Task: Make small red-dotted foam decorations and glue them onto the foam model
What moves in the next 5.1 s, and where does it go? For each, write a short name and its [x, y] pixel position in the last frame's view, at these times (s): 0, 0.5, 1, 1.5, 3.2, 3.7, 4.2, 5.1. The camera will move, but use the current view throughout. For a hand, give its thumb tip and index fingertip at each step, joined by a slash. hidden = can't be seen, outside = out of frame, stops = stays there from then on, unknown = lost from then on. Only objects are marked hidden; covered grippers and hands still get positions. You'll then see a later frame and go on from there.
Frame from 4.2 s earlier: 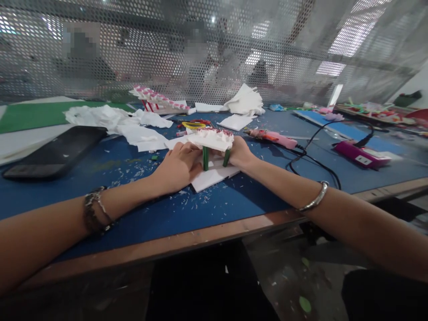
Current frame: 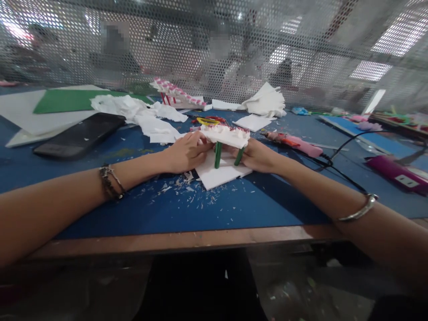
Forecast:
white foam staircase model with green pillars: [223, 155] [223, 155] [223, 155] [223, 155] [223, 156] [221, 155] [221, 158] [237, 127]
left hand: [204, 151]/[211, 151] [204, 152]/[207, 150] [205, 152]/[208, 150] [205, 152]/[209, 152] [207, 149]/[212, 151] [202, 161]/[204, 140] [204, 156]/[198, 146] [165, 80]/[175, 112]
right hand: [229, 151]/[220, 152] [230, 149]/[218, 144] [230, 151]/[219, 145] [231, 151]/[221, 151] [245, 153]/[240, 151] [248, 135]/[256, 147] [246, 155]/[243, 156] [264, 131]/[251, 141]

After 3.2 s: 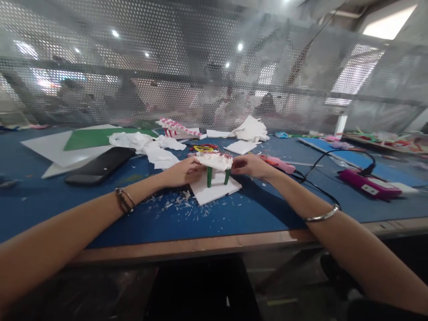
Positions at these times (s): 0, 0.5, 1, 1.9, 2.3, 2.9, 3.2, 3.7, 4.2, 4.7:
white foam staircase model with green pillars: [215, 176] [213, 175] [213, 177] [221, 154] [220, 161] [218, 160] [214, 172] stops
left hand: [201, 171]/[205, 172] [197, 181]/[199, 164] [198, 176]/[194, 169] [170, 127]/[176, 145] [172, 132]/[184, 136] [183, 159]/[190, 153] [184, 173]/[189, 165] [186, 166]/[186, 166] stops
right hand: [232, 173]/[228, 171] [232, 158]/[239, 168] [231, 174]/[230, 175] [239, 156]/[232, 163] [242, 157]/[239, 165] [237, 156]/[236, 164] [228, 163]/[229, 170] [238, 161]/[241, 167] [245, 153]/[238, 159] [244, 157]/[238, 159]

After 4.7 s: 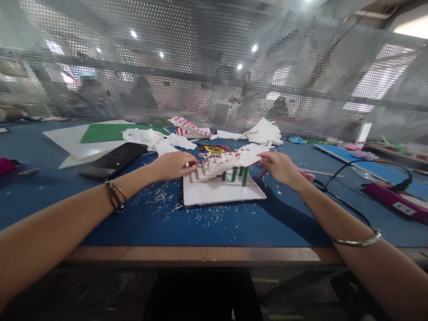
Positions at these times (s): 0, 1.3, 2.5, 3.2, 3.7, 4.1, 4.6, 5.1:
white foam staircase model with green pillars: [224, 176] [221, 168] [223, 162] [222, 174] [224, 151] [226, 155] [226, 159] [223, 176]
left hand: [196, 168]/[195, 167] [193, 165]/[194, 164] [195, 162]/[197, 163] [196, 162]/[196, 161] [196, 160]/[196, 160] [196, 158]/[195, 158] [195, 157]/[196, 157] [197, 166]/[195, 165]

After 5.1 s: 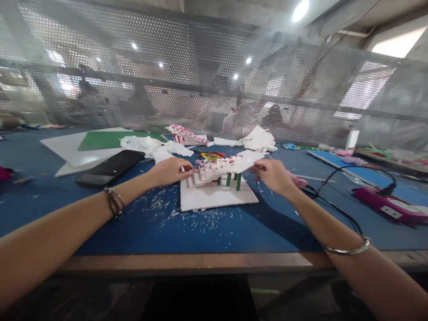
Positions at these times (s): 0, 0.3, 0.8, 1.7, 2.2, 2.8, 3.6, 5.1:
white foam staircase model with green pillars: [219, 182] [219, 182] [219, 182] [219, 181] [216, 184] [237, 159] [209, 149] [213, 148]
small white paper sheet: [163, 156] [163, 156] [163, 156] [163, 156] [163, 156] [163, 156] [163, 153] [221, 156]
left hand: [193, 172]/[192, 172] [193, 173]/[192, 172] [189, 161]/[185, 173] [171, 148]/[166, 158] [170, 159]/[168, 163] [149, 154]/[147, 149] [164, 148]/[160, 157] [196, 160]/[197, 162]
right hand: [249, 167]/[251, 176] [252, 166]/[248, 175] [250, 173]/[251, 177] [244, 176]/[249, 182] [238, 192]/[230, 190] [246, 157]/[249, 165] [214, 148]/[216, 149] [245, 160]/[234, 162]

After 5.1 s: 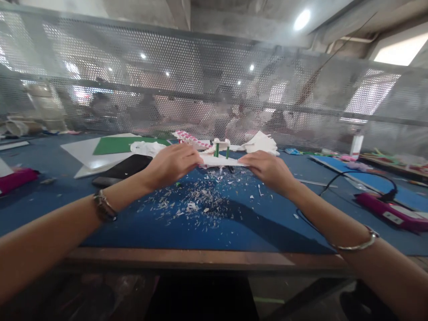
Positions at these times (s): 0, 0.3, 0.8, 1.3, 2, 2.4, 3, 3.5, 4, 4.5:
small white paper sheet: [222, 161] [217, 203] [217, 195] [220, 194] [220, 195] [221, 195] [220, 196] [218, 200] [224, 187] [218, 204]
left hand: [200, 165]/[201, 167] [202, 216]/[203, 219] [203, 219]/[199, 227] [197, 226]/[197, 227] [200, 224]/[196, 228] [198, 219]/[195, 226] [189, 220]/[198, 223] [208, 199]/[204, 202] [215, 177]/[211, 186] [216, 232]/[217, 239]
right hand: [245, 165]/[235, 166] [235, 213]/[224, 200] [212, 228]/[206, 220] [207, 225]/[205, 228] [208, 225]/[207, 228] [205, 222]/[206, 225] [202, 230]/[203, 220] [212, 201]/[214, 205] [226, 176]/[221, 181] [226, 234]/[227, 237]

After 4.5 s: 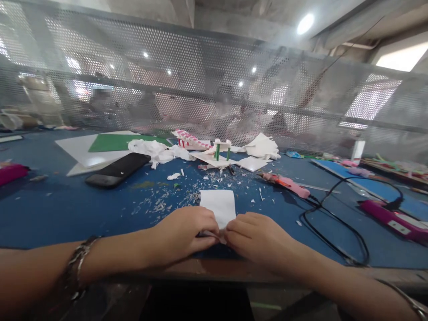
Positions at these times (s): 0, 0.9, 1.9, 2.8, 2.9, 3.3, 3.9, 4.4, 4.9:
small white paper sheet: [218, 208] [219, 214] [219, 217] [218, 215] [218, 215] [219, 208] [219, 217] [231, 205] [218, 190]
left hand: [215, 239]/[216, 246] [211, 241]/[204, 241] [208, 248]/[206, 248] [208, 242]/[200, 246] [207, 241]/[200, 246] [212, 242]/[211, 249] [196, 249]/[197, 257] [233, 197]/[225, 196] [222, 173]/[222, 178]
right hand: [226, 241]/[227, 244] [234, 244]/[232, 249] [228, 248]/[228, 251] [227, 236]/[231, 243] [228, 236]/[232, 242] [226, 237]/[229, 241] [234, 247]/[233, 251] [230, 192]/[234, 196] [225, 169]/[223, 171]

